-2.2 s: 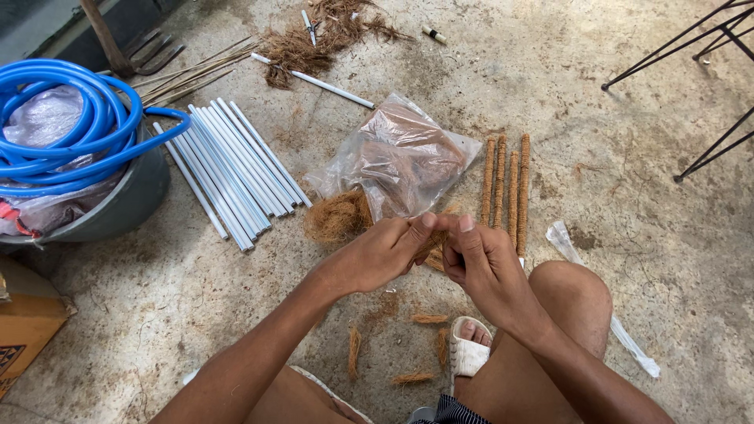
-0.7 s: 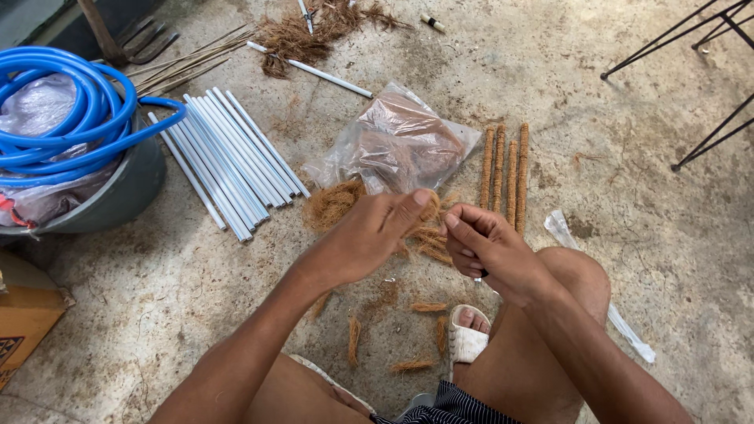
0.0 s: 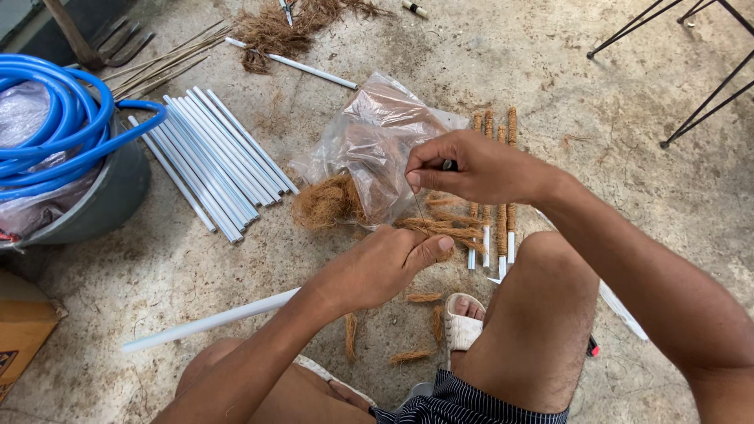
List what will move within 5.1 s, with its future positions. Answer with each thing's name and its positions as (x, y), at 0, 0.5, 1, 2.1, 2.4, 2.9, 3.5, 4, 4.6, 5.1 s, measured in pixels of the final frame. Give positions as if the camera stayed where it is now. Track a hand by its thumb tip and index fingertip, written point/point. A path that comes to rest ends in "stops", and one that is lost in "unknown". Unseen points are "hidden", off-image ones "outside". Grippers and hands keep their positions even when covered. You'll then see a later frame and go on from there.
black thread spool: (449, 165) (482, 189) (490, 194) (429, 197) (438, 204) (465, 184) (460, 185) (442, 206) (439, 194) (464, 194)
white pipe with coconut fiber wrapped on its end: (253, 309) (231, 334) (251, 308) (347, 195) (353, 190) (372, 192) (382, 192) (381, 188) (398, 193) (404, 197)
left hand: (450, 243)/(395, 283) (424, 212)/(401, 251) (432, 212)/(412, 243) (329, 177)/(341, 223) (337, 175)/(342, 224) (360, 180)/(358, 228) (373, 181)/(365, 227) (370, 178)/(371, 220) (391, 188)/(404, 201) (400, 190)/(396, 219)
right hand: (411, 186)/(420, 198) (435, 200)/(424, 218) (449, 188)/(436, 209) (415, 193)/(404, 172) (429, 182)/(408, 191) (449, 174)/(442, 180) (453, 175)/(451, 182) (446, 180)/(429, 208) (439, 186)/(433, 182) (435, 198)/(438, 213)

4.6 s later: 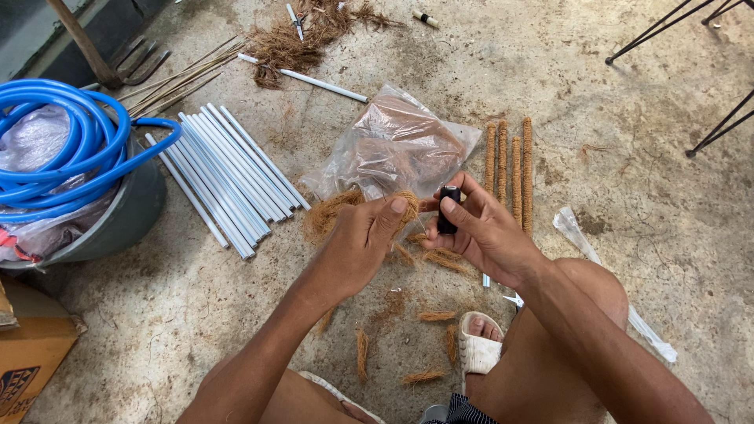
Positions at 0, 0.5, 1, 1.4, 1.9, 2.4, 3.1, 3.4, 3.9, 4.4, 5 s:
black thread spool: (449, 208) (474, 209) (456, 207) (460, 199) (489, 206) (523, 172) (424, 144) (408, 140) (474, 246) (413, 202) (427, 222)
white pipe with coconut fiber wrapped on its end: (406, 208) (413, 213) (408, 209) (419, 219) (413, 215) (395, 214) (402, 230) (398, 236) (419, 221) (452, 237) (438, 234)
left hand: (399, 205)/(412, 216) (409, 207)/(405, 234) (403, 205)/(408, 226) (418, 213)/(419, 242) (410, 211)/(406, 231) (378, 200)/(394, 226) (385, 229)/(410, 210) (380, 250)/(414, 218) (383, 224)/(440, 207) (422, 231)/(454, 250) (408, 226)/(463, 223)
right hand: (449, 201)/(442, 197) (444, 213)/(447, 227) (469, 186)/(438, 205) (443, 200)/(437, 199) (458, 205)/(461, 218) (503, 158)/(504, 191) (392, 143)/(398, 159) (383, 151)/(394, 166) (447, 269)/(477, 261) (399, 226)/(450, 228) (417, 238)/(470, 244)

